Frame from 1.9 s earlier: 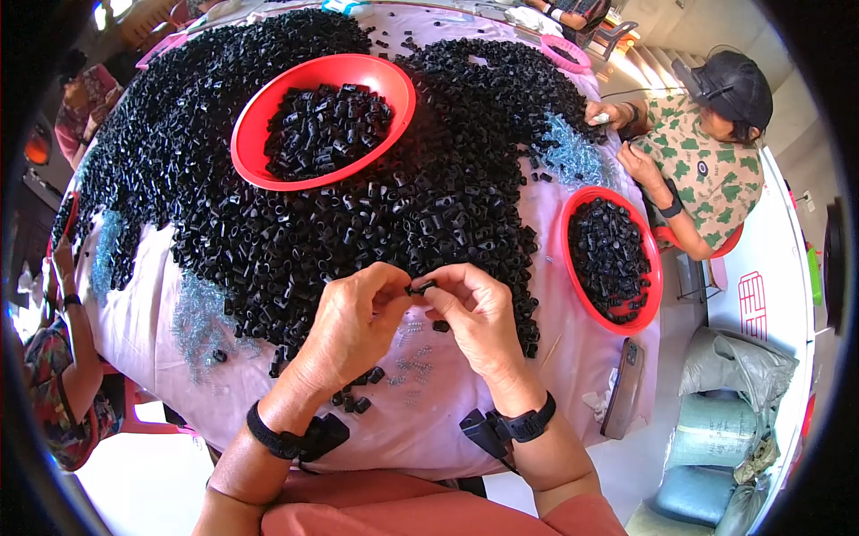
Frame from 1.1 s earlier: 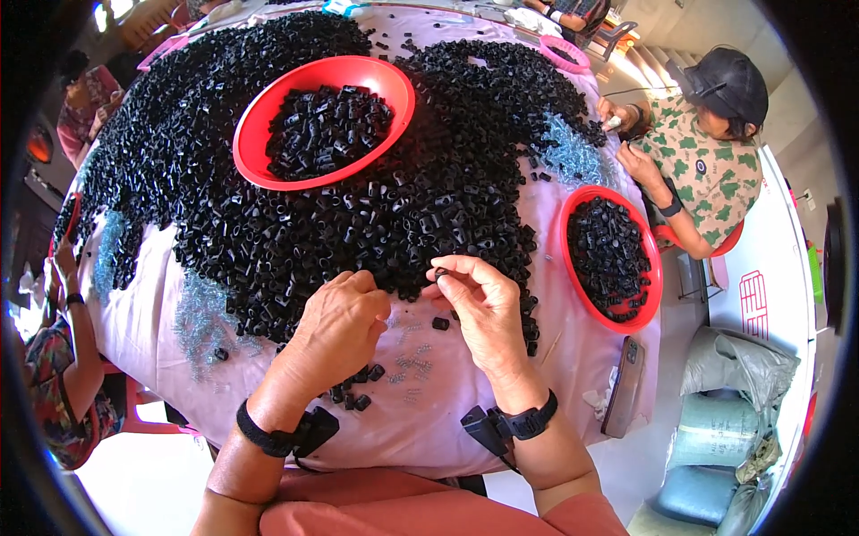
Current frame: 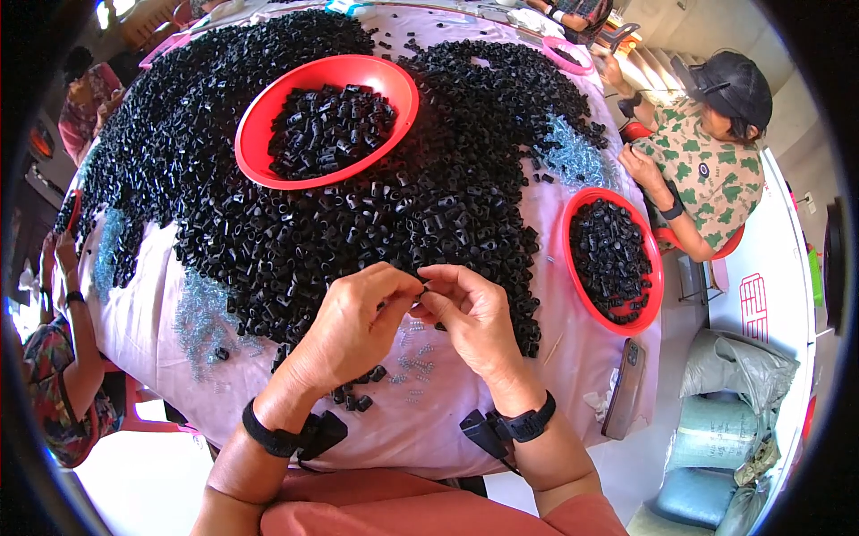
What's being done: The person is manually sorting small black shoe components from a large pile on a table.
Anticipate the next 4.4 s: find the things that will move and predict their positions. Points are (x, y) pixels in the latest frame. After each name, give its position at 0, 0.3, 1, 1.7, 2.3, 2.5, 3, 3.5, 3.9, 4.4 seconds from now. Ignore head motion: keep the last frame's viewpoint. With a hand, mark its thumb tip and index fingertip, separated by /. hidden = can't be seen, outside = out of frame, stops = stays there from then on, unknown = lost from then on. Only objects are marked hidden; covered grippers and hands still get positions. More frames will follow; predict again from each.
small black plastic component: (421, 289) (441, 275) (444, 274) (437, 279) (419, 286) stops
left hand: (405, 298)/(411, 290) (392, 296)/(402, 290) (397, 308)/(406, 296) (398, 302)/(393, 290) (408, 291)/(405, 285) (405, 291)/(407, 285) (405, 292)/(415, 282) (405, 292)/(411, 281) (407, 291)/(412, 281) (410, 286)/(420, 274)
right hand: (424, 295)/(419, 277) (441, 280)/(435, 263) (439, 280)/(437, 263) (433, 286)/(430, 268) (420, 300)/(417, 282) (420, 300)/(418, 284) (417, 302)/(418, 286) (417, 302)/(420, 277) stops

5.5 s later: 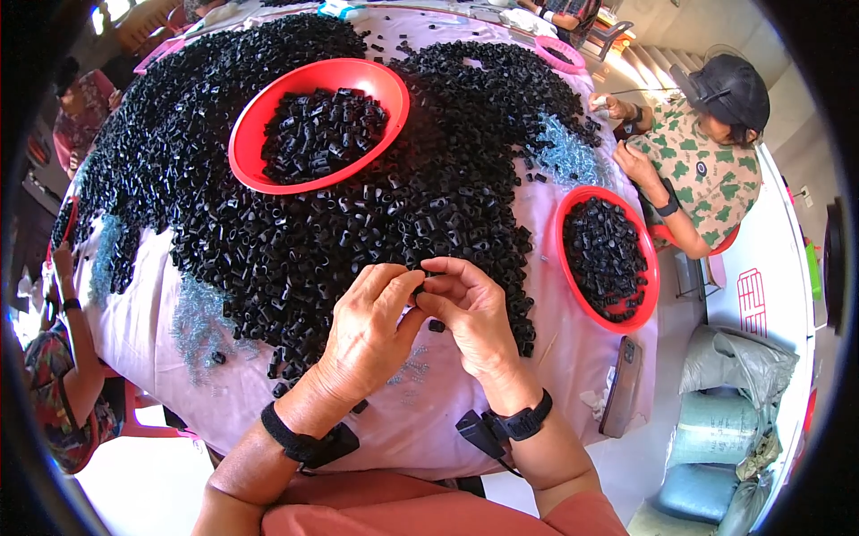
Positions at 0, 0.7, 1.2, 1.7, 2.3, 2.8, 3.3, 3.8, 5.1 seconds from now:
left hand: (419, 310)/(421, 275) (419, 310)/(422, 272) (412, 296)/(422, 270) (400, 292)/(409, 280) (396, 292)/(410, 281) (387, 290)/(397, 280) (398, 296)/(407, 287) (416, 315)/(423, 276) (414, 317)/(419, 277)
right hand: (418, 298)/(423, 263) (426, 286)/(416, 269) (420, 298)/(420, 267) (409, 310)/(417, 273) (407, 311)/(413, 280) (407, 313)/(413, 278) (409, 308)/(412, 273) (419, 300)/(418, 252) (421, 300)/(418, 266)

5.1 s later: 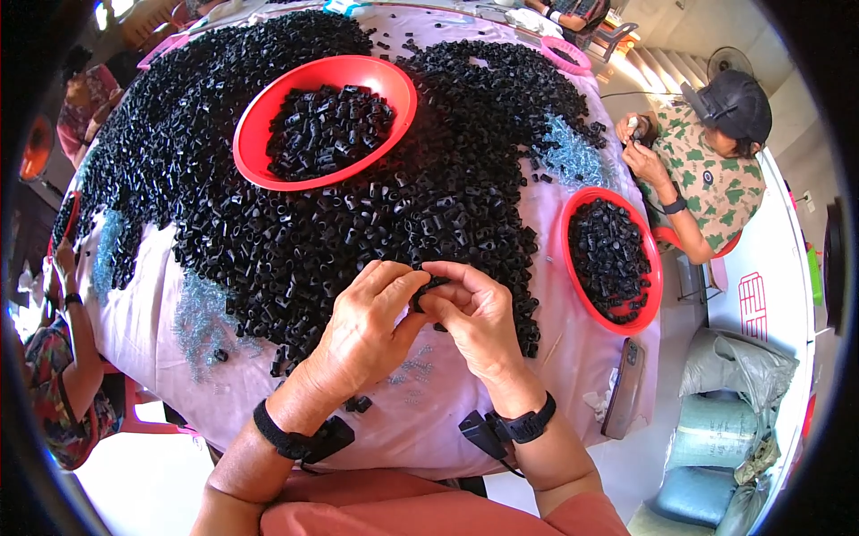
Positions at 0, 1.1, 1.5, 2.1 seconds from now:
small black plastic component: (420, 295) (400, 313) hidden hidden
left hand: (419, 316)/(426, 276) (394, 330)/(411, 297) (384, 272)/(393, 231) (425, 323)/(445, 305)
right hand: (426, 300)/(424, 265) (455, 271)/(450, 257) (467, 261)/(461, 250) (494, 253)/(487, 239)

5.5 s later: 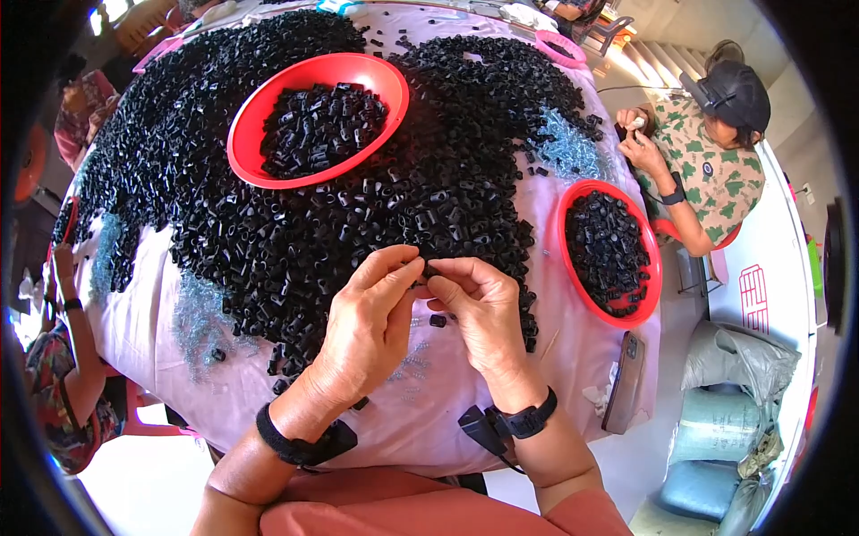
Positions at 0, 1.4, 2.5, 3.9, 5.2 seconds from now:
small black plastic component: (427, 271) (417, 281) (411, 282) (413, 286) (430, 270)
left hand: (403, 292)/(420, 265) (401, 283)/(406, 275) (392, 280)/(397, 272) (398, 288)/(405, 280) (394, 294)/(397, 278)
right hand: (431, 277)/(428, 263) (419, 290)/(418, 275) (415, 293)/(421, 278) (411, 300)/(412, 282) (431, 279)/(428, 261)

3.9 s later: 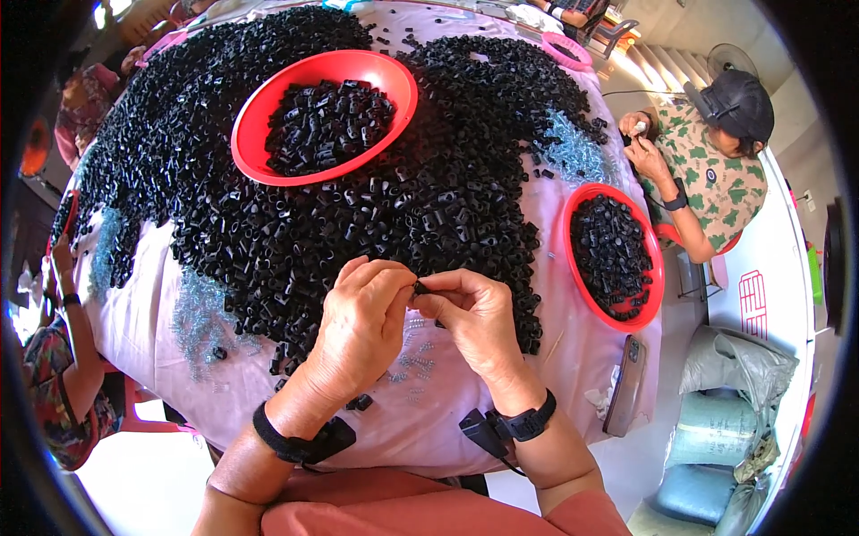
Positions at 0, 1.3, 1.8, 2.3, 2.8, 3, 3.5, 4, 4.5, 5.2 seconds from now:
small black plastic component: (419, 287) (436, 271) (422, 279) (423, 280) (420, 290) (421, 294) (424, 291) (415, 316) hidden hidden
left hand: (404, 289)/(411, 281) (399, 295)/(403, 279) (408, 282)/(413, 267) (411, 291)/(417, 266) (421, 303)/(424, 269) (422, 310)/(427, 279) (423, 311)/(421, 277) (409, 335)/(416, 304) (400, 283)/(408, 266) (404, 308)/(414, 295)
right hand: (416, 301)/(418, 283) (437, 280)/(434, 262) (422, 292)/(420, 274) (426, 289)/(423, 274) (424, 288)/(423, 281) (424, 287)/(421, 282) (431, 279)/(427, 279) (459, 259)/(447, 265) (476, 254)/(464, 251) (476, 253)/(466, 249)

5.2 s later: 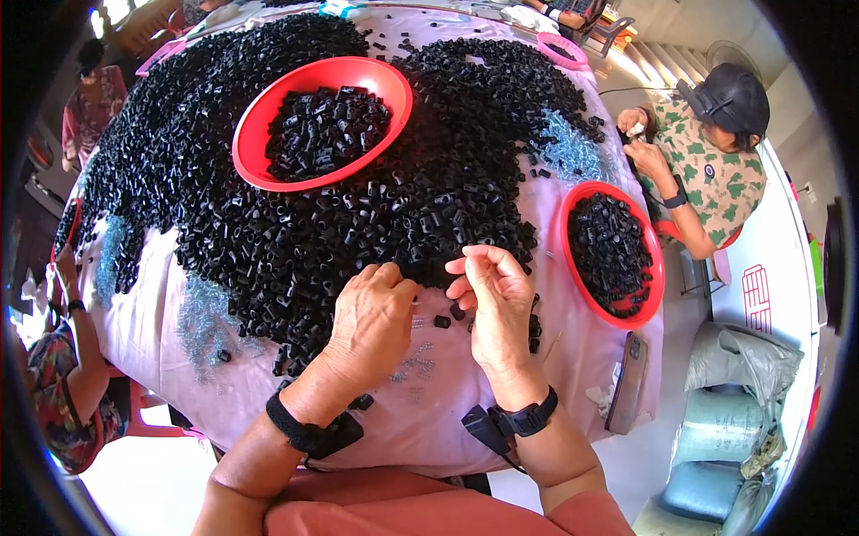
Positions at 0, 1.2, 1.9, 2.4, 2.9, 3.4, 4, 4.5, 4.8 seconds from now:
small black plastic component: (442, 322) (440, 322) (432, 304) (425, 289) (435, 278) (432, 272) (436, 271) (427, 279) (416, 287)
left hand: (404, 309)/(414, 296) (430, 329)/(436, 319) (433, 325)/(439, 314) (417, 296)/(426, 280) (399, 293)/(403, 280) (401, 307)/(404, 300) (412, 321)/(416, 317) (399, 289)/(404, 281) (399, 288)/(404, 282)
right hand: (474, 253)/(464, 250) (476, 253)/(466, 249) (470, 254)/(462, 251) (438, 275)/(425, 262) (437, 279)/(431, 269) (434, 277)/(433, 266) (439, 274)/(436, 263) (432, 280)/(429, 270) (422, 290)/(421, 279)

